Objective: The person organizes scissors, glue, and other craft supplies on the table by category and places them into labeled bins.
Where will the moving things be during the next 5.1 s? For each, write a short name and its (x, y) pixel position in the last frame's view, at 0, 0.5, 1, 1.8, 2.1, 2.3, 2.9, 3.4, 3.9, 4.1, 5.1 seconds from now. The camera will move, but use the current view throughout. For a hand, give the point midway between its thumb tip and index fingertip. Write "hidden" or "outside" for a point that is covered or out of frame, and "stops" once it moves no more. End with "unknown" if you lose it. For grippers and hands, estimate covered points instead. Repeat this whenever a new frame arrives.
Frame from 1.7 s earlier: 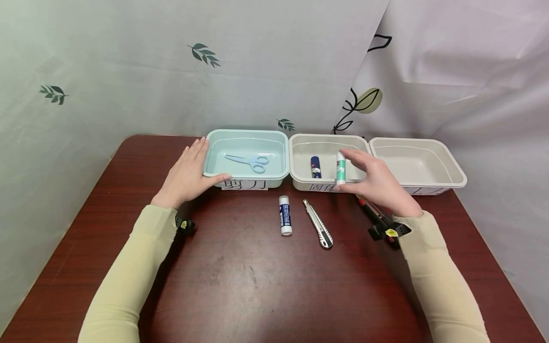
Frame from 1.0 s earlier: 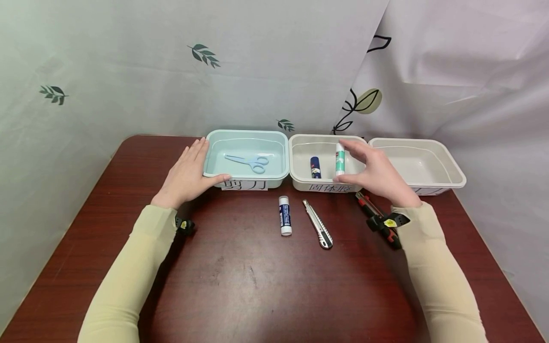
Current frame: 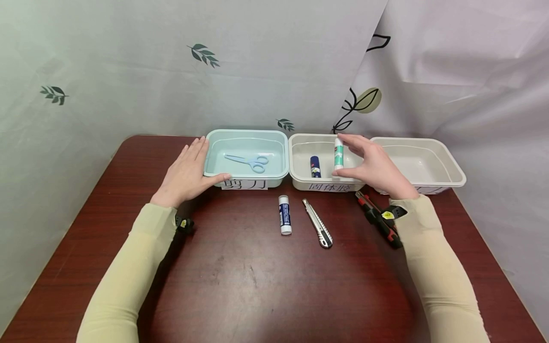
green and white glue stick: (339, 154) (338, 154) (339, 154) (336, 170) stops
right hand: (333, 155) (332, 152) (333, 154) (334, 152) (334, 151) (334, 151) (331, 151) (326, 154) (320, 157) (317, 160) (296, 180)

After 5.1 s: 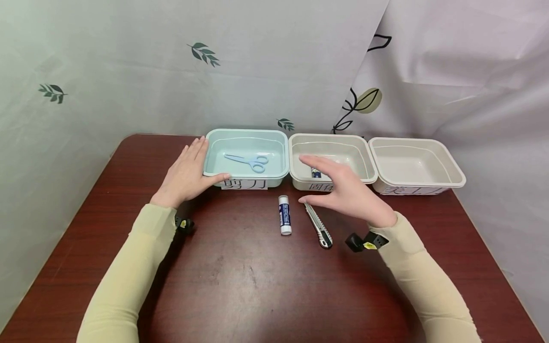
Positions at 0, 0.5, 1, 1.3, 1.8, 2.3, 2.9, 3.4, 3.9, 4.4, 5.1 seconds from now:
right hand: (297, 180) (288, 195) (283, 208) (283, 212) (282, 215) (281, 216) (277, 215) (277, 215) (276, 215) (278, 214) (280, 213)

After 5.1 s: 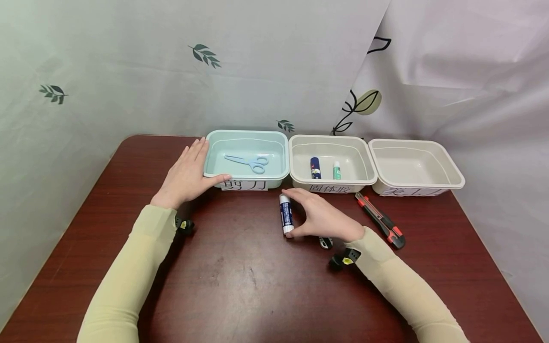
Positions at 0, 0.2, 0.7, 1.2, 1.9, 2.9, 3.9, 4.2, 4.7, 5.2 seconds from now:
blue glue stick with white ends: (287, 214) (288, 213) (294, 209) (298, 207) (305, 203) (323, 190) (334, 179) (337, 175) (342, 165) (345, 157)
right hand: (281, 213) (283, 212) (288, 208) (293, 206) (300, 203) (320, 189) (331, 177) (334, 173) (341, 165) (343, 157)

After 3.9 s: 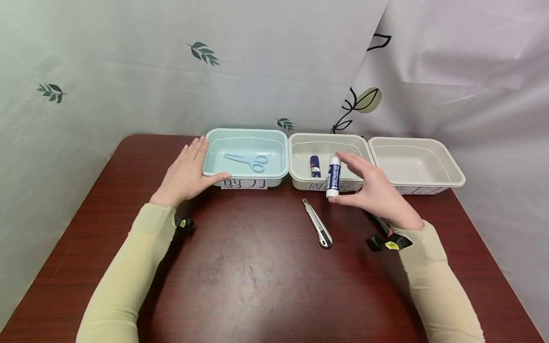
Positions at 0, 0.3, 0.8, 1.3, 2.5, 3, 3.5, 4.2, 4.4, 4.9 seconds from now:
blue glue stick with white ends: (334, 177) (336, 173) (341, 164) (345, 155) (342, 144) (329, 168) stops
right hand: (331, 176) (334, 172) (340, 163) (343, 155) (339, 142) (337, 140) (339, 142) (332, 162) (330, 168) (322, 181)

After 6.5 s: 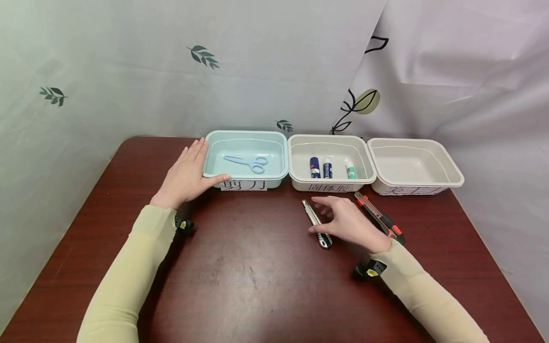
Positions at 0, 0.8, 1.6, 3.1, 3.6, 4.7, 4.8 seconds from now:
white and black utility knife: (317, 225) (317, 223) (317, 223) (326, 209) (338, 197) (368, 161) (372, 159)
right hand: (308, 216) (308, 221) (309, 218) (318, 205) (333, 195) (367, 159) (371, 155)

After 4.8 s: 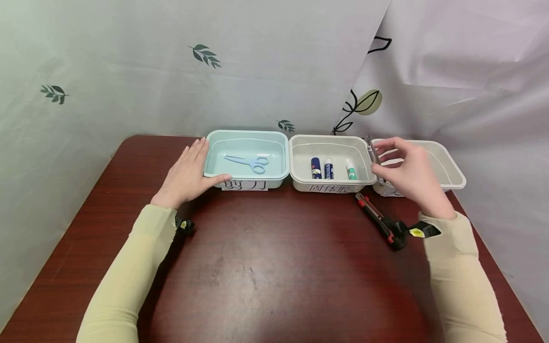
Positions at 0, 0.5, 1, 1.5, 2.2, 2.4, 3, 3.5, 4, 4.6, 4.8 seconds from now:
white and black utility knife: (375, 160) (398, 144) (414, 140) (417, 152) (414, 166) (402, 177) stops
right hand: (373, 156) (397, 139) (410, 134) (413, 148) (409, 163) (407, 164) (406, 155) (406, 155) (399, 168) (392, 178) (388, 183)

